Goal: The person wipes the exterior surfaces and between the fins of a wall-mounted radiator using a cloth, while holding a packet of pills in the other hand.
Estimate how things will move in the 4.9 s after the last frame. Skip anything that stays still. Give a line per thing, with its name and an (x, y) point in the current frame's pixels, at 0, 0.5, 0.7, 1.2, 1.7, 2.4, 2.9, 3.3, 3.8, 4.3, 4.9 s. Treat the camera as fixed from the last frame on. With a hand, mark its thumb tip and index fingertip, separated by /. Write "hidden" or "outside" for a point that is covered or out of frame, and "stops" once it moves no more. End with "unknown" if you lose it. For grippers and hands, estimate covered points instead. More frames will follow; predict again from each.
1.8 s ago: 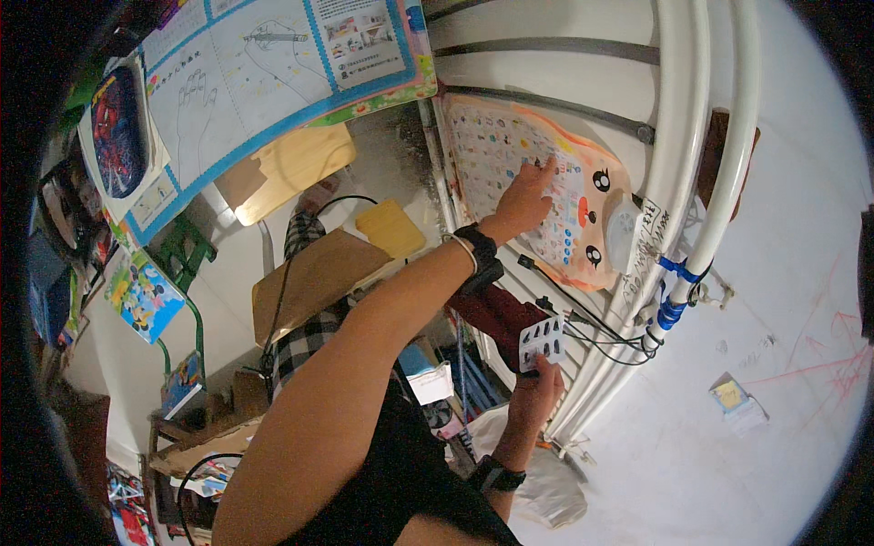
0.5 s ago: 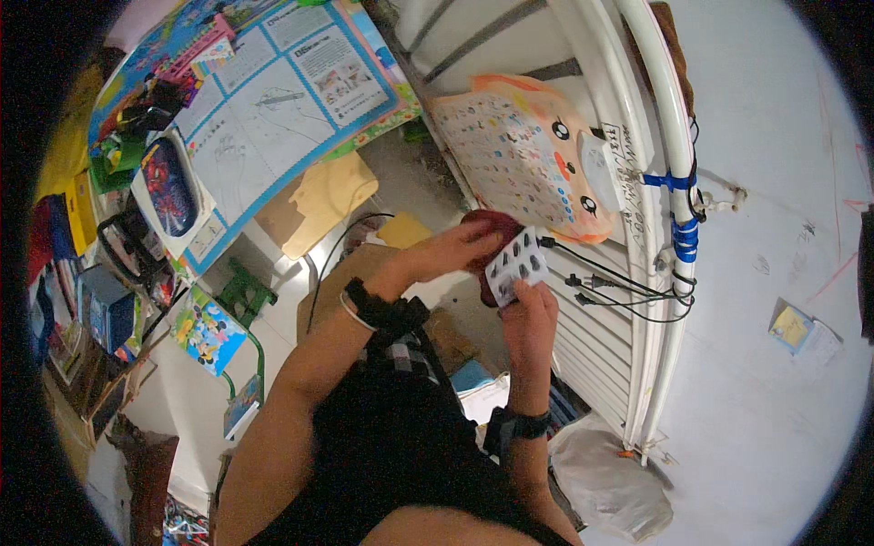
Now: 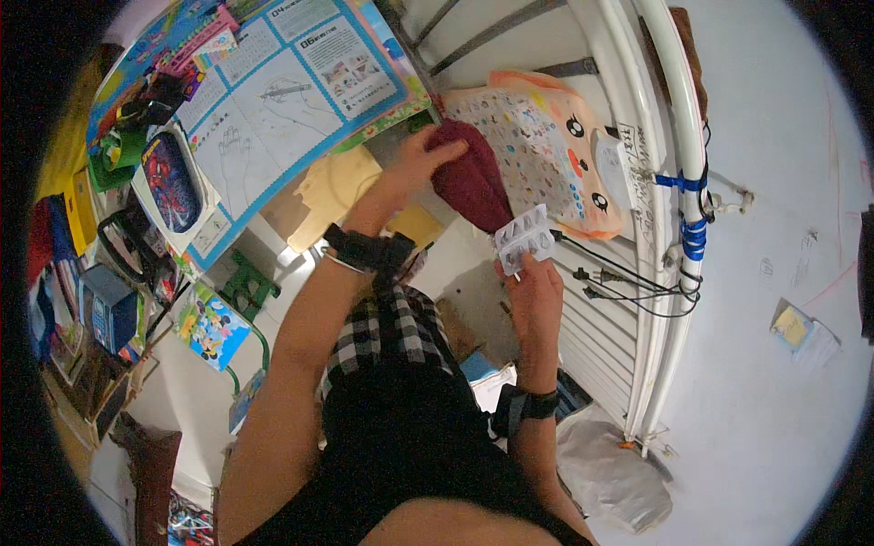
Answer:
dark red cloth: (472, 177) (431, 115) (489, 121) (328, 28) (373, 58) (335, 57) (325, 73) (317, 87) (327, 206) (567, 313) (582, 353)
pill blister pack: (524, 239) (540, 282) (551, 297) (566, 319) (508, 300) (477, 270) (414, 181) (372, 182) (466, 355) (572, 359) (607, 362)
left hand: (463, 143)/(458, 131) (426, 87)/(422, 78) (474, 84)/(465, 76) (307, 16)/(295, 23) (352, 43)/(333, 43) (314, 23)/(315, 20) (322, 39)/(325, 34) (284, 66)/(294, 54) (273, 206)/(292, 176) (577, 312)/(575, 283) (611, 332)/(604, 319)
right hand: (529, 255)/(523, 248) (544, 295)/(535, 285) (555, 308)/(549, 298) (569, 330)/(561, 320) (515, 309)/(505, 306) (484, 274)/(473, 269) (419, 191)/(419, 194) (389, 189)/(386, 186) (484, 353)/(463, 340) (576, 362)/(561, 350) (603, 370)/(597, 350)

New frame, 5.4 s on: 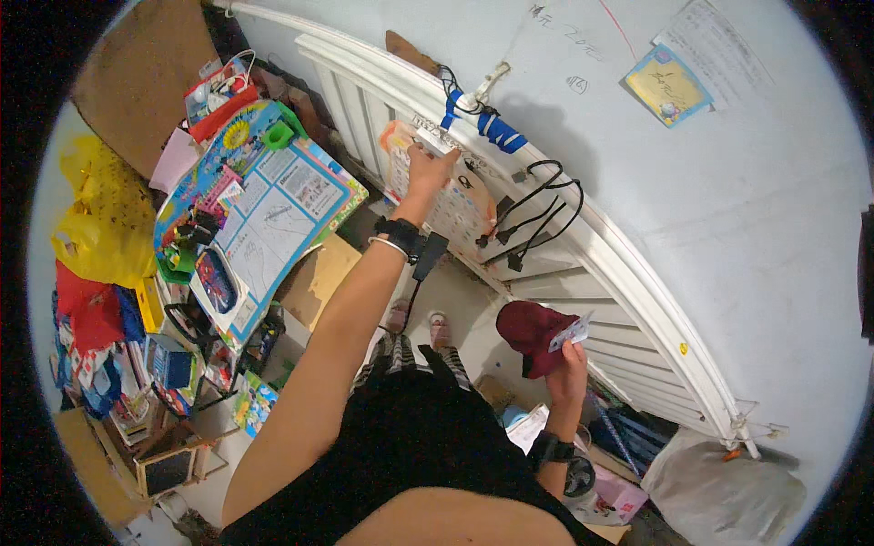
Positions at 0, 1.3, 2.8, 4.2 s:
dark red cloth: (533, 332) (502, 299) (509, 334) (432, 210)
pill blister pack: (571, 333) (531, 294) (491, 317) (401, 190)
orange cartoon learning chart: (440, 184) (400, 184) (396, 218) (391, 234)
left hand: (458, 150)/(424, 145) (404, 151)/(402, 142) (386, 156)/(388, 145) (384, 159)/(391, 156)
right hand: (566, 339)/(560, 323) (534, 300)/(526, 290) (503, 318)/(496, 316) (413, 192)/(427, 147)

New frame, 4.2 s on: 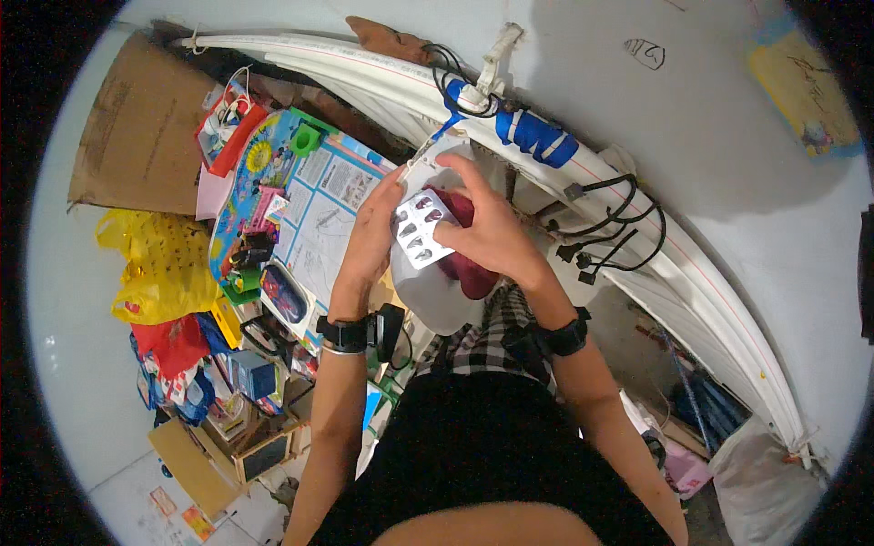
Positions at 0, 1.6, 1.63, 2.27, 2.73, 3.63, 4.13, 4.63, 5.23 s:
dark red cloth: (467, 246) (442, 250) (445, 247) (441, 225) (438, 224) (447, 237) (442, 246) (450, 242) (457, 226)
pill blister pack: (425, 228) (417, 269) (418, 267) (442, 258) (441, 256) (449, 270) (444, 277) (436, 274) (454, 256)
orange cartoon learning chart: (440, 246) (450, 214) (450, 214) (431, 244) stops
right hand: (440, 227)/(447, 159) (436, 273)/(426, 214) (437, 267)/(428, 208) (461, 250)/(430, 173) (456, 249)/(432, 171) (461, 264)/(445, 184) (453, 275)/(429, 199) (446, 270)/(422, 195) (465, 252)/(449, 186)

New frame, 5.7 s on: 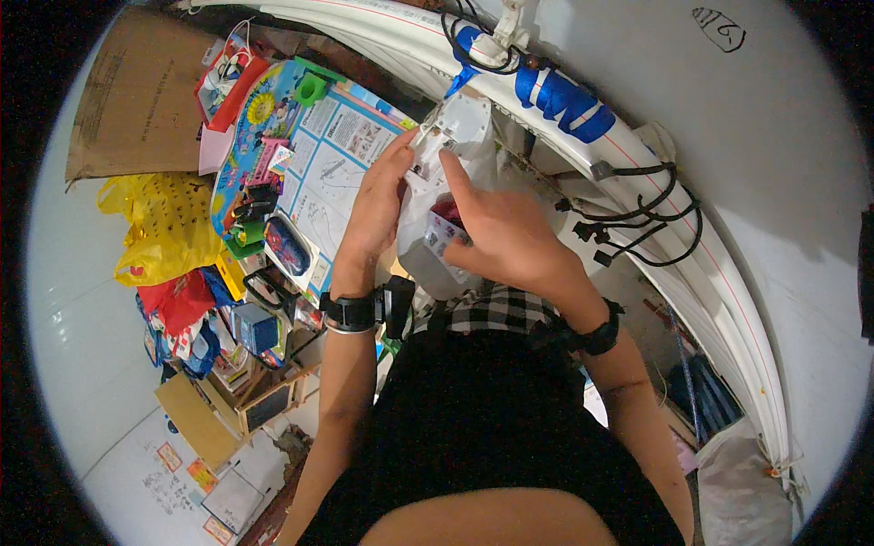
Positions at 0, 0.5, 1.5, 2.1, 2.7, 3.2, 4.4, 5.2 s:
dark red cloth: (448, 212) (451, 205) (445, 204) (445, 207) (452, 209) (447, 201) (452, 210) (464, 203)
right hand: (461, 242)/(453, 162) (458, 235)/(452, 150) (454, 238)/(463, 152) (457, 239)/(459, 154) (445, 238)/(454, 146) (450, 233)/(461, 149) (453, 237)/(451, 153) (465, 230)/(466, 139)

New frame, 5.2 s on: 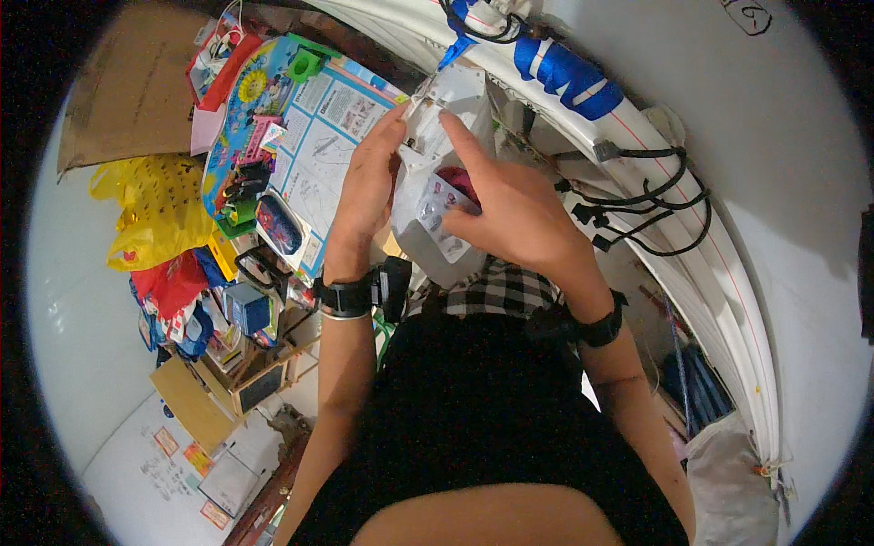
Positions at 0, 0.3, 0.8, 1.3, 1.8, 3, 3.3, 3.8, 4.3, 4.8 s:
dark red cloth: (457, 182) (448, 171) (440, 176) (437, 176) (458, 173) (445, 195) (452, 193) (447, 184) (473, 186) (487, 194)
pill blister pack: (445, 217) (437, 211) (430, 215) (430, 216) (444, 210) (426, 233) (431, 229) (426, 221) (450, 217) (463, 221)
right hand: (458, 210)/(461, 114) (447, 202)/(438, 108) (440, 205)/(434, 111) (439, 204)/(428, 118) (456, 201)/(456, 109) (441, 222)/(432, 130) (444, 218)/(426, 142) (441, 210)/(422, 140) (468, 207)/(461, 130) (484, 212)/(477, 143)

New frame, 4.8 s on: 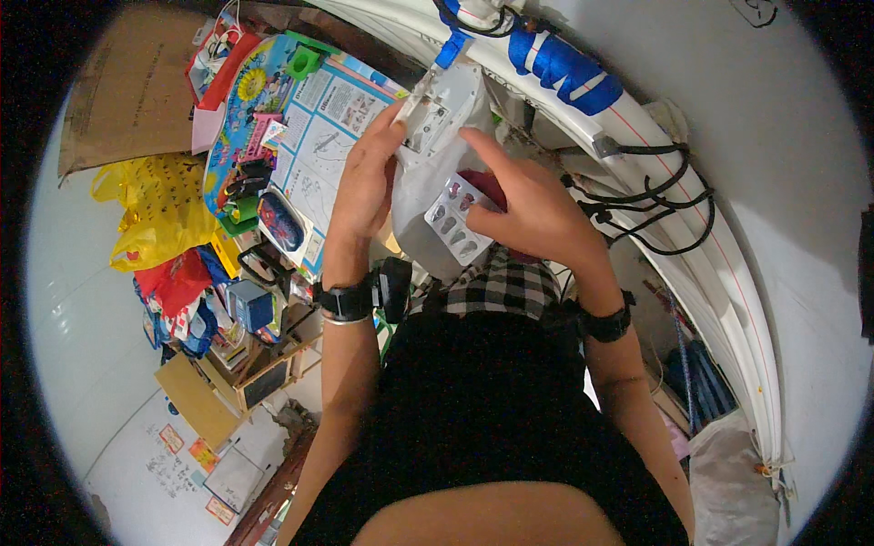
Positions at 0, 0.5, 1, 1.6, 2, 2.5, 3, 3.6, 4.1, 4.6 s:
dark red cloth: (485, 191) (528, 231) (535, 252) (495, 238) (503, 261) (555, 366) (530, 354) (507, 323) (519, 287) (505, 256)
pill blister pack: (462, 218) (484, 224) (492, 243) (461, 243) (473, 229) (551, 332) (515, 327) (513, 308) (511, 284) (495, 263)
orange cartoon learning chart: (437, 167) (457, 160) (455, 161) (454, 142) (429, 137) (487, 133) (471, 88) stops
small white plastic battery cover: (407, 156) hidden hidden hidden hidden hidden hidden hidden (560, 240) (550, 234)
left hand: (401, 125)/(416, 104) (436, 147)/(430, 108) (436, 145)/(427, 122) (452, 147)/(443, 116) (422, 133)/(420, 110) (461, 113)/(458, 91) (489, 255)/(493, 243) (515, 311)/(515, 304) (510, 283)/(506, 277) (496, 258)/(488, 249)
right hand: (482, 210)/(475, 139) (504, 224)/(496, 181) (512, 240)/(505, 201) (476, 230)/(475, 148) (491, 224)/(493, 156) (565, 333)/(570, 310) (528, 328)/(533, 309) (522, 305)/(524, 294) (544, 250)/(547, 250) (550, 237)/(556, 234)

